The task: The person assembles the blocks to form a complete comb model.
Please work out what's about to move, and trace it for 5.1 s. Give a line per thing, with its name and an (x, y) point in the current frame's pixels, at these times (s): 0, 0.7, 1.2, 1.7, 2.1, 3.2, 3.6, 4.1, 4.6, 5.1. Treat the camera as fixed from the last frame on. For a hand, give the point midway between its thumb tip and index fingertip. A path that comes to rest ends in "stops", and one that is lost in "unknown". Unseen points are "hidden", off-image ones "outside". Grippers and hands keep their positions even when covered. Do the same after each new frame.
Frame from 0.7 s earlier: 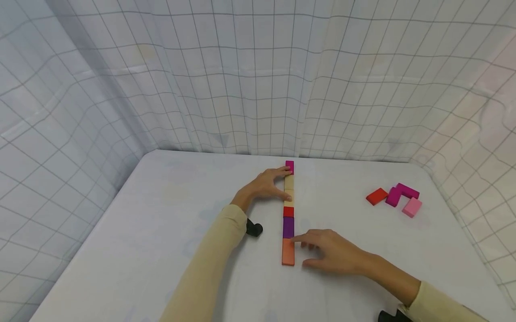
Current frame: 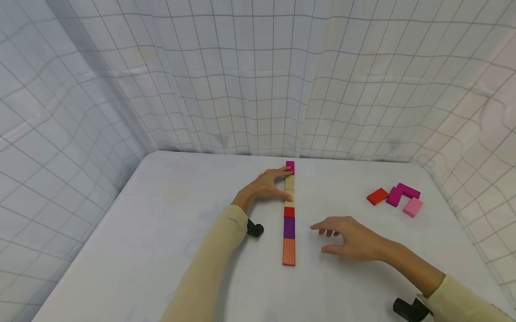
red rectangular block: (377, 196) (377, 196) (378, 196) (377, 196) (374, 193) (337, 174) (327, 174) (318, 170) (311, 168) (306, 166)
right hand: (307, 239) (338, 210) (361, 196) (366, 196) (364, 194) (328, 175) (317, 174) (308, 171) (301, 169) (297, 166)

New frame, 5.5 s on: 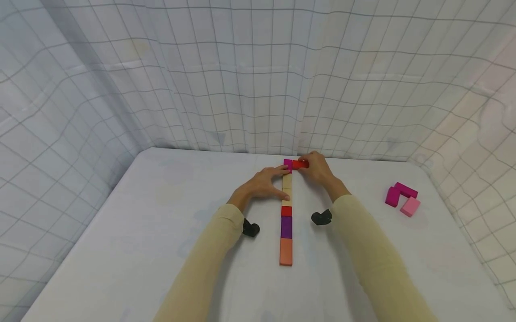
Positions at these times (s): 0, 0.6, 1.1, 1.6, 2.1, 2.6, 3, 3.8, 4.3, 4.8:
light pink block: (410, 207) (410, 207) (410, 207) (410, 207) (410, 207) (410, 207) (410, 207) (410, 208) (410, 208) (402, 197)
right hand: (291, 165) (290, 164) (300, 162) (313, 166) (333, 171) (355, 173) (375, 181) (399, 206) (396, 207) (387, 196)

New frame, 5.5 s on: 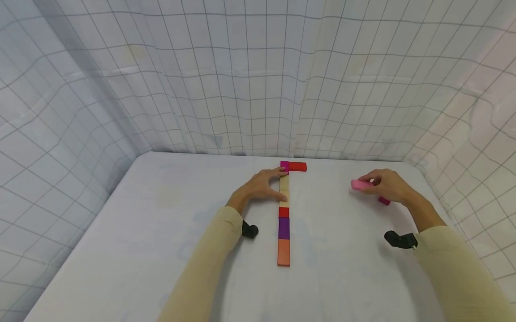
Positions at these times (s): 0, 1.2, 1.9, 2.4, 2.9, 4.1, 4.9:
light pink block: (362, 185) (310, 179) (299, 177) stops
right hand: (351, 186) (299, 179) (289, 178) (288, 178) (288, 178) (330, 177) (377, 190)

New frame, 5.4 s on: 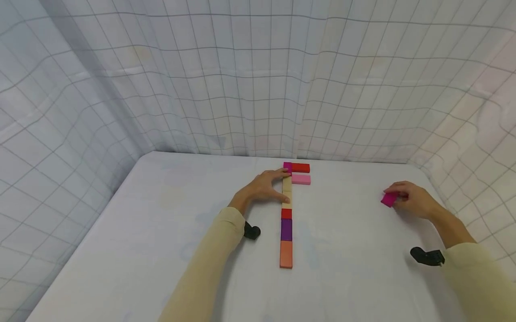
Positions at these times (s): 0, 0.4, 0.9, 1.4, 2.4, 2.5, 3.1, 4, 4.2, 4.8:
magenta rectangular block: (390, 198) (387, 198) (366, 191) (345, 191) (311, 192) (309, 192) (303, 192) stops
right hand: (381, 198) (373, 199) (353, 193) (333, 193) (298, 193) (296, 193) (290, 194) (288, 193) (289, 193) (302, 191)

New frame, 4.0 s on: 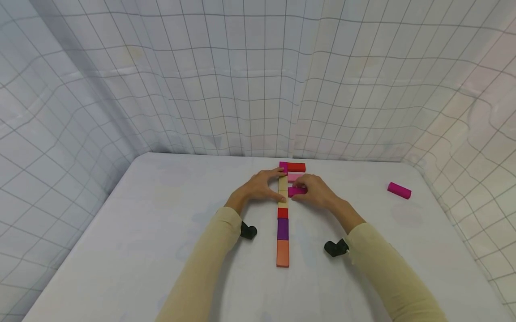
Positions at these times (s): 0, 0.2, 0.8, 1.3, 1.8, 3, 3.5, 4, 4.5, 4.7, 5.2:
magenta rectangular block: (399, 191) (399, 191) (399, 191) (399, 191) (399, 191) (399, 190) (395, 190) (367, 188) (348, 189) (340, 195) (321, 200)
right hand: (284, 192) (286, 192) (298, 190) (313, 187) (342, 183) (392, 190) (389, 191) (360, 190) (342, 192) (334, 197) (316, 202)

